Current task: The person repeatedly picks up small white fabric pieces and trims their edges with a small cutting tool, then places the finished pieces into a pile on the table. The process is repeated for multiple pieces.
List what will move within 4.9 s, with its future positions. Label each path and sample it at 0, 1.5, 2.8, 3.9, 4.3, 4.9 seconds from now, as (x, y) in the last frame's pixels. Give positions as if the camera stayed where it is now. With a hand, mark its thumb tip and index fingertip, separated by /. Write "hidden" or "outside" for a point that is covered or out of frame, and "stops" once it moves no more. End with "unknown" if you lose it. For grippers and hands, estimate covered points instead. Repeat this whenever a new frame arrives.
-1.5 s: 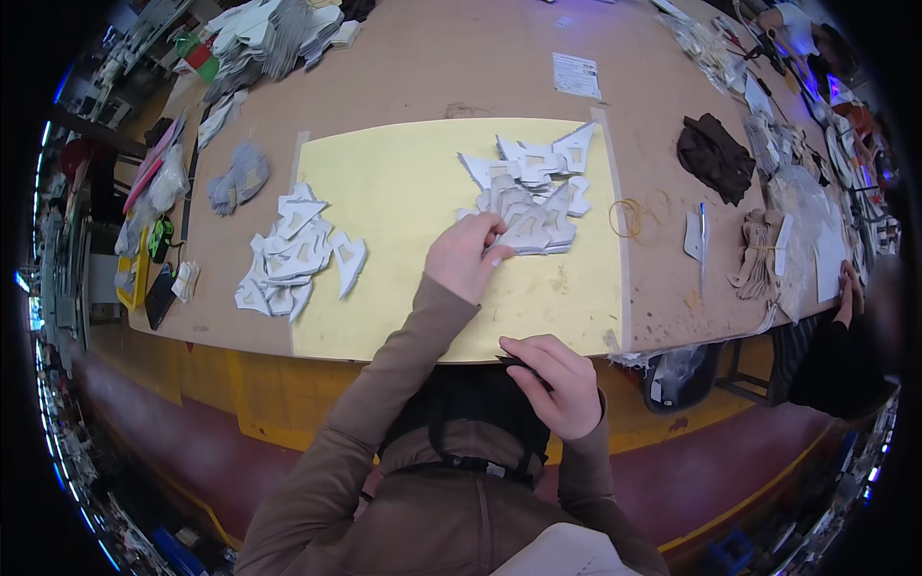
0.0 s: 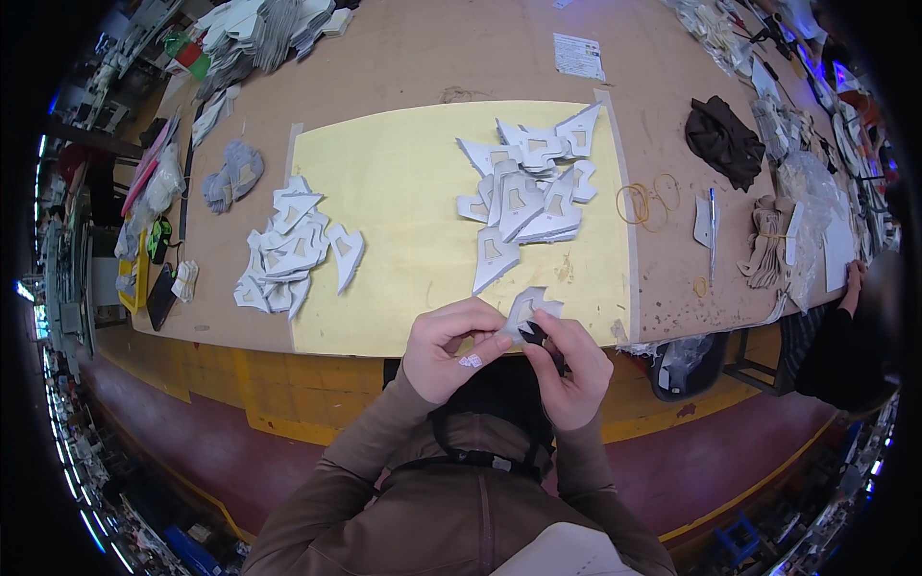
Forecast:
small black thread snips: (539, 337) hidden (530, 334) (535, 332) (497, 343) (539, 352)
white fabric piece with cutout: (529, 312) (492, 286) (346, 257) stops
white fabric piece with cutout: (494, 256) (494, 256) (522, 299) (528, 306) (513, 290) (371, 261)
left hand: (505, 343)/(506, 332) (468, 305)/(461, 296) (502, 336)/(500, 306) (501, 334)/(499, 308) (493, 313)/(486, 288) (481, 248)/(469, 218)
right hand: (526, 345)/(532, 311) (493, 369)/(476, 339) (525, 342)/(526, 309) (522, 345)/(523, 324) (494, 361)/(482, 339) (524, 358)/(522, 323)

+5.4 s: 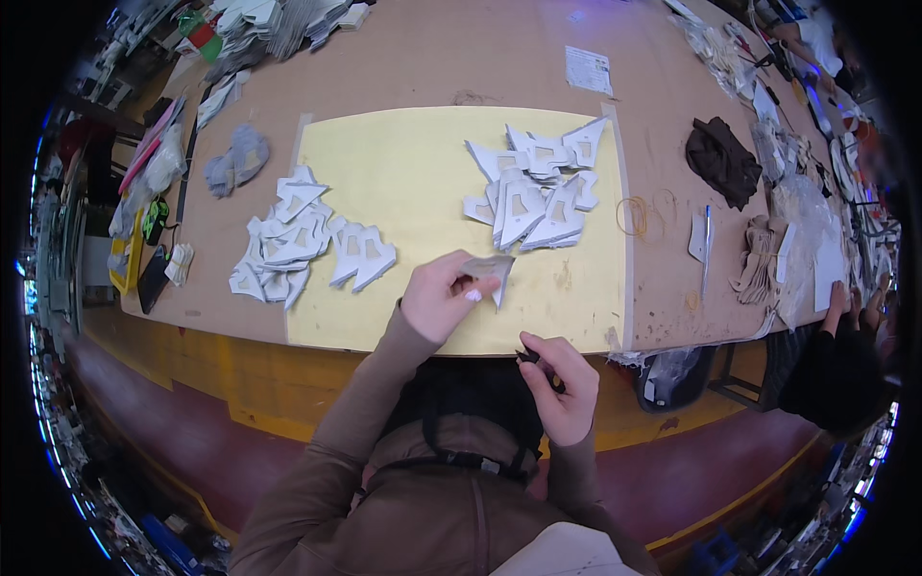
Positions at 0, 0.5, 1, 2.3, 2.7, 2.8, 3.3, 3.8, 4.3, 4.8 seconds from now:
small black thread snips: (539, 363) (526, 347) (517, 335) hidden hidden hidden hidden (590, 367) (586, 354) (587, 357)
white fabric piece with cutout: (491, 274) (506, 316) (509, 313) (514, 304) (514, 306) (508, 302) (527, 348) (546, 357) (519, 366) (517, 386)
left hand: (497, 287)/(489, 274) (498, 342)/(501, 336) (498, 344)/(500, 337) (506, 330)/(503, 324) (495, 318)/(490, 325) (492, 316)/(486, 324) (504, 352)/(495, 356) (521, 363)/(513, 369) (497, 363)/(489, 372) (498, 376)/(493, 390)
right hand: (522, 366)/(525, 334) (516, 350)/(517, 317) (517, 345)/(514, 315) (525, 333)/(517, 311) (625, 324)/(630, 303) (643, 320)/(651, 298) (535, 331)/(543, 308) (575, 329)/(586, 323) (563, 343)/(561, 303) (570, 369)/(564, 383)

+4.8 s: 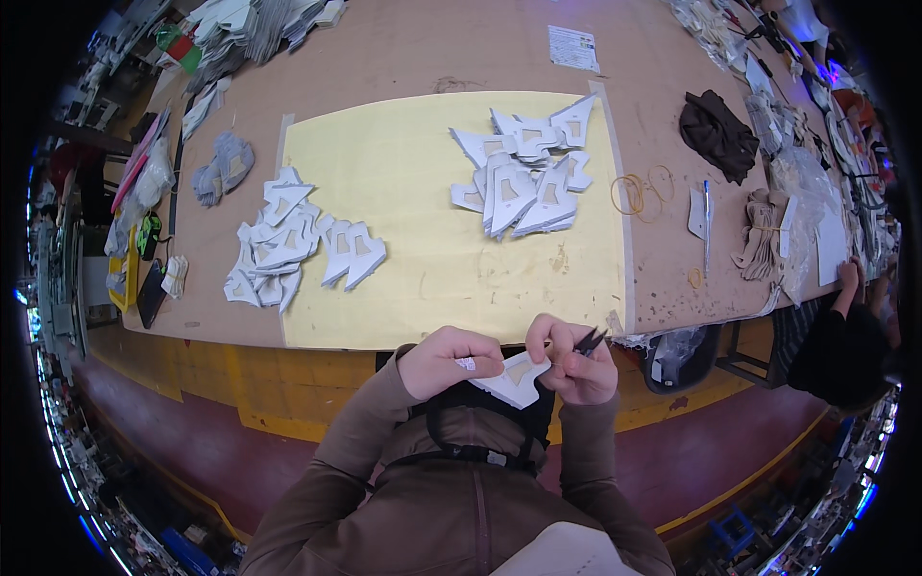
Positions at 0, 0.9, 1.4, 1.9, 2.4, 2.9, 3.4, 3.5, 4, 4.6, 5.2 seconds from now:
small black thread snips: (588, 344) (527, 339) (520, 346) (517, 343) (518, 346) (513, 345) (516, 347) (515, 347) (518, 348) (519, 337) (517, 333)
white fabric piece with cutout: (516, 377) (509, 313) (506, 312) (502, 311) (505, 314) (501, 313) (502, 314) (502, 313) (504, 314) (505, 304) (510, 306)
left hand: (497, 367)/(493, 382) (490, 333)/(488, 329) (496, 344)/(483, 340) (494, 343)/(476, 341) (497, 348)/(477, 347) (492, 347)/(474, 347) (494, 350)/(477, 349) (494, 349)/(477, 348) (497, 350)/(480, 350) (500, 340)/(482, 341) (502, 334)/(493, 333)
right hand: (570, 358)/(565, 371) (518, 348)/(522, 310) (517, 351)/(514, 317) (518, 348)/(512, 317) (517, 348)/(511, 318) (515, 349)/(505, 319) (520, 351)/(507, 320) (520, 350)/(507, 319) (522, 351)/(510, 319) (516, 342)/(510, 307) (522, 341)/(512, 313)

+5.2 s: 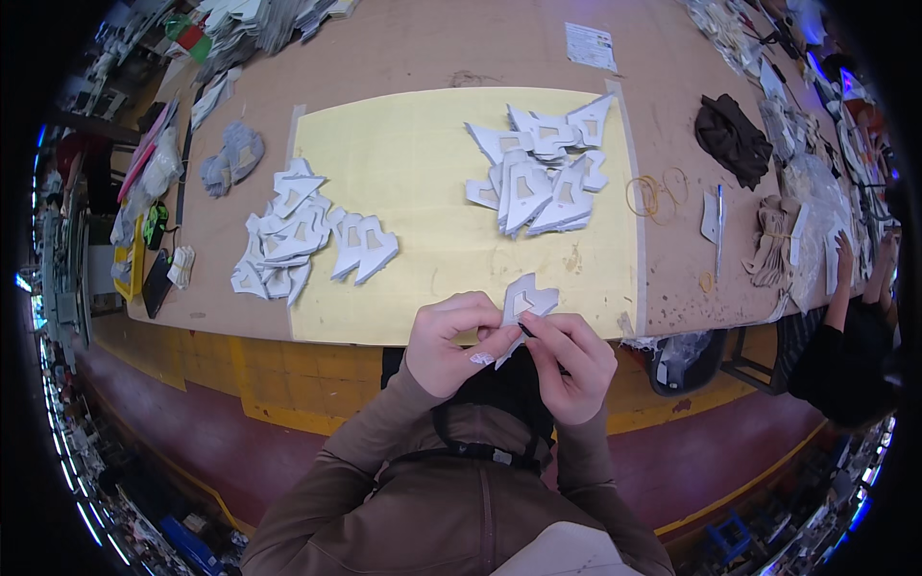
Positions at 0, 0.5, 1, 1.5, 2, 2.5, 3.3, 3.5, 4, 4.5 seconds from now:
small black thread snips: (529, 333) (535, 332) (527, 333) (519, 334) (511, 334) (605, 329) (581, 330) (556, 327) (505, 318) (506, 327)
white fabric piece with cutout: (523, 305) (522, 303) (510, 288) (511, 307) (510, 318) (348, 234) (326, 235) stops
white fabric piece with cutout: (527, 190) (527, 190) (527, 190) (527, 190) (527, 190) (527, 190) (523, 189) (523, 254) (488, 281) (490, 289)
left hand: (514, 333)/(505, 331) (508, 326)/(504, 327) (497, 305)/(488, 302) (497, 333)/(487, 328) (493, 341)/(481, 336) (349, 264)/(336, 249) (521, 232)/(511, 212) (507, 269)/(500, 263) (475, 311)/(469, 308) (473, 322)/(467, 315)
right hand: (533, 340)/(525, 312) (532, 339)/(527, 316) (511, 361)/(495, 332) (520, 339)/(520, 314) (517, 341)/(516, 327) (594, 339)/(608, 316) (560, 333)/(570, 311) (540, 327)/(543, 299) (508, 321)/(496, 286) (505, 330)/(495, 298)

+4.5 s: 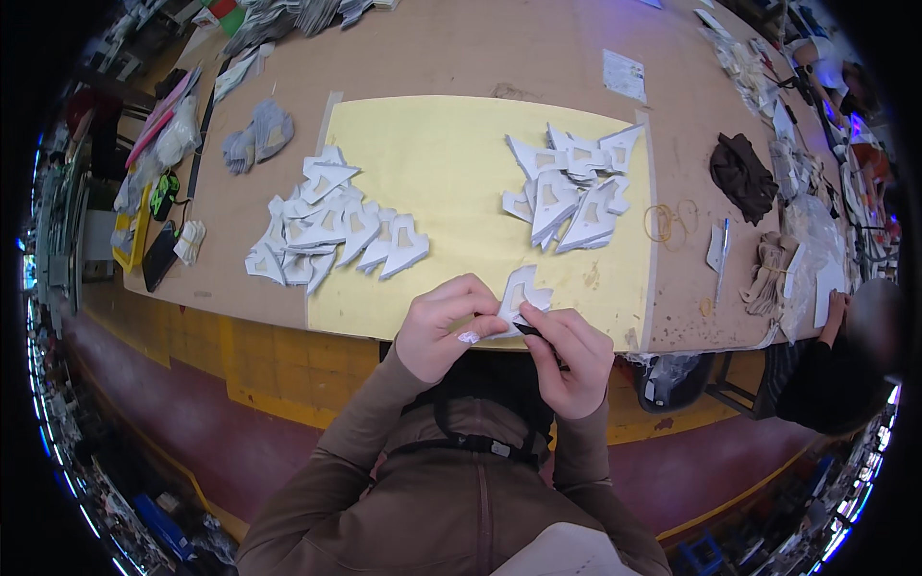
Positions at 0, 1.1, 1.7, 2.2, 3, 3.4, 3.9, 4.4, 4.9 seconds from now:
small black thread snips: (532, 333) (539, 355) (536, 324) (529, 330) (529, 330) (528, 328) (528, 314) (529, 330) (528, 328)

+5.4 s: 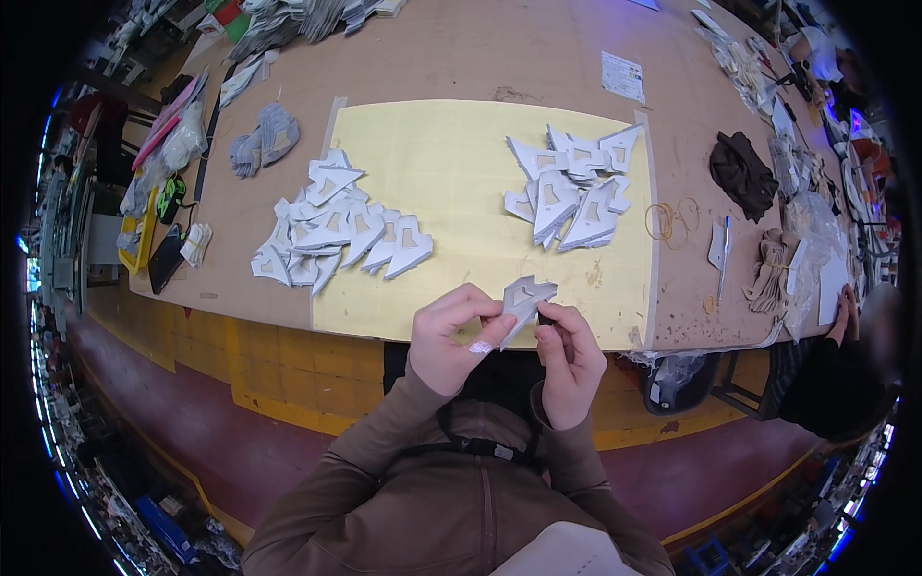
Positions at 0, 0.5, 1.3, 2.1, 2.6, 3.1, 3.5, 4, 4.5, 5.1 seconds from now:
small black thread snips: (546, 323) (534, 324) (533, 333) (549, 321) (563, 300) (557, 308) (540, 305) (540, 305) (542, 305) (533, 284)
white fabric piece with cutout: (524, 301) (524, 299) (519, 293) (516, 282) (526, 279) (508, 280) stops
left hand: (510, 322)/(503, 316) (509, 322)/(500, 319) (507, 314)/(500, 305) (511, 305)/(504, 279) (515, 296)/(513, 261) (503, 301)/(505, 264) (501, 307)/(502, 273) (503, 304)/(501, 273) (502, 303)/(502, 274) (495, 303)/(501, 285)
right hand: (534, 332)/(534, 309) (522, 333)/(527, 301) (525, 344)/(524, 326) (543, 323)/(548, 313) (560, 307)/(562, 292) (549, 309)/(552, 297) (530, 304)/(534, 295) (530, 304)/(536, 297) (530, 304)/(536, 296) (518, 285)/(534, 268)

